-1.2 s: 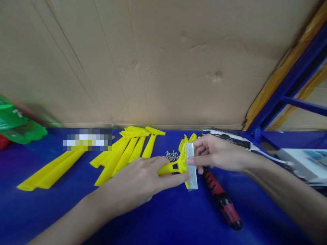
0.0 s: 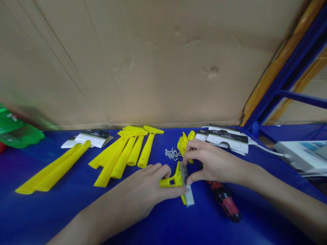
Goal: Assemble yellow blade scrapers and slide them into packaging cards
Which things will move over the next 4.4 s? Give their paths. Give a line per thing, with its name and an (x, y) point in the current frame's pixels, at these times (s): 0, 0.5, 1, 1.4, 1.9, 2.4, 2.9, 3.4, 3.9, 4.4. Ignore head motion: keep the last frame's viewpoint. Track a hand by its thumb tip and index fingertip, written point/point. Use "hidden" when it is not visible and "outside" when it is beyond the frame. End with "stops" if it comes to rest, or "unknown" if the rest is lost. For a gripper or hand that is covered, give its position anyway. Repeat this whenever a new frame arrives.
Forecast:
silver scraper blade: (186, 184) (187, 182) (187, 183) (187, 184) (186, 184) (187, 184) (187, 186) (187, 183) (191, 185) (192, 190)
left hand: (157, 188)/(186, 194) (160, 186)/(187, 193) (160, 185)/(189, 192) (159, 185)/(189, 191) (154, 185)/(187, 192) (153, 185)/(187, 193) (150, 186)/(185, 190) (153, 185)/(181, 187) (152, 187)/(179, 191) (153, 188)/(178, 190)
right hand: (187, 187)/(185, 168) (182, 177)/(186, 162) (186, 181)/(187, 162) (186, 182)/(188, 164) (186, 184)/(186, 165) (190, 177)/(190, 162) (189, 162)/(190, 155) (193, 149)/(191, 152) (195, 189)/(189, 168) (192, 215)/(190, 182)

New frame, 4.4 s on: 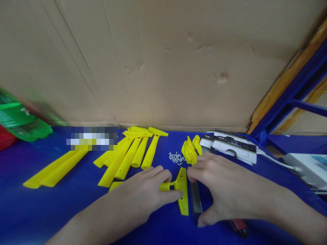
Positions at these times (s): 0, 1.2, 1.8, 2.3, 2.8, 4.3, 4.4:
yellow scraper handle: (165, 186) (163, 185) (166, 186) (167, 187) (166, 188) (170, 178) (171, 178)
silver scraper blade: (196, 197) (187, 191) (188, 193) (189, 194) (188, 193) (196, 175) (195, 176)
left hand: (156, 191)/(181, 196) (162, 191)/(177, 194) (152, 191)/(189, 198) (150, 190)/(191, 197) (151, 191)/(189, 198) (166, 182)/(194, 185) (167, 181)/(193, 185)
right hand: (196, 224)/(194, 188) (197, 216)/(194, 203) (194, 186)/(194, 182) (189, 200)/(187, 182) (192, 190)/(188, 180) (189, 178)/(194, 171) (188, 179)/(193, 171)

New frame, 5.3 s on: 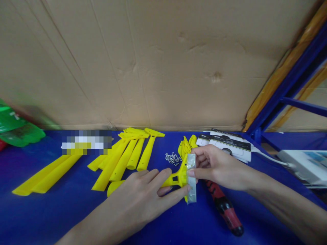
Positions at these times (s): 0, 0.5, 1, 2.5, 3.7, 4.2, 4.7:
yellow scraper handle: (168, 181) (160, 184) (158, 180) (163, 178) (161, 170) stops
silver scraper blade: (192, 178) (184, 183) (181, 180) (184, 173) (181, 162) (179, 163) (181, 170)
yellow blade clamp plate: hidden hidden hidden (198, 145) (194, 153) (194, 160) (184, 160)
left hand: (162, 189)/(185, 187) (147, 190)/(179, 189) (147, 187)/(176, 187) (153, 183)/(181, 182) (151, 177)/(179, 169) (151, 177)/(178, 170) (154, 176)/(180, 171)
right hand: (182, 183)/(189, 174) (186, 157)/(190, 159) (192, 148)/(189, 146) (203, 147)/(198, 142) (193, 150)/(197, 153) (181, 158)/(194, 159) (179, 165)/(189, 158)

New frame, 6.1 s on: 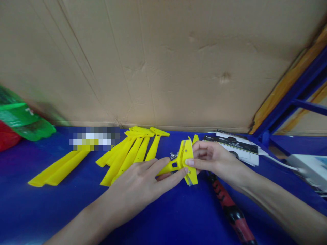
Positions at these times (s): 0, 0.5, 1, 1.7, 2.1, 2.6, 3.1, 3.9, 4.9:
yellow scraper handle: (167, 168) (169, 169) (169, 171) (171, 174) (171, 173) (162, 167) (149, 155) (153, 160) (153, 160)
silver scraper blade: (186, 169) (195, 162) (196, 165) (197, 170) (197, 170) (189, 165) (170, 154) (173, 159) (173, 159)
yellow blade clamp plate: (190, 161) (189, 163) (189, 165) (191, 169) (190, 168) (182, 165) (165, 154) (168, 159) (168, 159)
left hand: (158, 172)/(185, 168) (155, 173)/(182, 171) (162, 176)/(185, 174) (159, 178)/(185, 175) (157, 176)/(182, 174) (148, 172)/(176, 166) (143, 166)/(162, 157) (143, 170)/(164, 163) (145, 169)/(164, 162)
right hand: (182, 168)/(190, 161) (180, 170)/(193, 161) (180, 169)/(193, 163) (182, 170)/(189, 168) (182, 170)/(192, 167) (180, 155)/(186, 161) (186, 163)/(182, 167) (185, 162)/(184, 167) (193, 167)/(187, 172)

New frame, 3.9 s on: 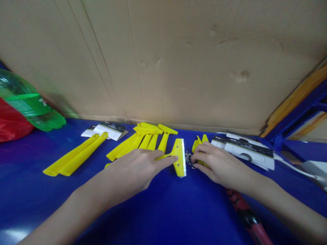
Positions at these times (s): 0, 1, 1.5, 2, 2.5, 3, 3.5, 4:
yellow scraper handle: (163, 157) (163, 157) (164, 157) (168, 157) (172, 157) (168, 157) (171, 159) (166, 149)
silver scraper blade: (183, 157) (183, 157) (185, 158) (187, 156) (191, 154) (185, 152) (192, 154) (182, 148)
yellow blade clamp plate: (178, 157) (178, 157) (179, 158) (182, 157) (185, 156) (180, 151) (186, 155) (176, 149)
small silver screw: hidden hidden hidden (193, 163) (188, 165) (184, 161) (188, 163) (177, 157)
right hand: (195, 161)/(193, 166) (203, 167)/(198, 171) (200, 163)/(196, 169) (197, 163)/(203, 177) (197, 177)/(200, 186) (194, 181)/(193, 188) (199, 159)/(203, 164) (204, 158)/(198, 161)

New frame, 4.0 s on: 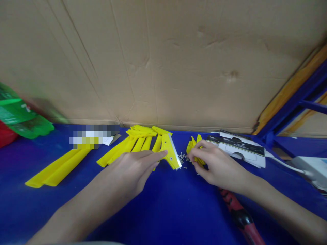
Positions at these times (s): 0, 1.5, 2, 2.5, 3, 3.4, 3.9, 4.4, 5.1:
yellow scraper handle: (159, 152) (165, 166) (167, 175) (168, 172) (170, 169) (169, 169) (165, 160) (166, 163) (172, 167)
silver scraper blade: (175, 150) (183, 166) (189, 176) (191, 175) (193, 174) (190, 172) (183, 162) (184, 165) (197, 169)
yellow blade clamp plate: (169, 151) (178, 166) (184, 176) (185, 174) (186, 171) (184, 172) (177, 162) (178, 165) (190, 168)
small silver screw: (171, 159) (178, 174) (184, 185) (185, 182) (185, 179) (184, 180) (176, 171) (178, 173) (190, 178)
small silver screw: hidden hidden (188, 162) (184, 159) (182, 158) (181, 159) (174, 151) (175, 153) (187, 155)
left hand: (153, 162)/(167, 155) (156, 175)/(173, 171) (162, 181)/(180, 178) unknown
right hand: (198, 159)/(192, 162) (196, 167)/(194, 172) (193, 159)/(196, 165) (195, 164)/(195, 173) (201, 172)/(194, 176) (205, 164)/(203, 169) (194, 162)/(194, 171) (200, 165)/(202, 174) (190, 160)/(192, 146)

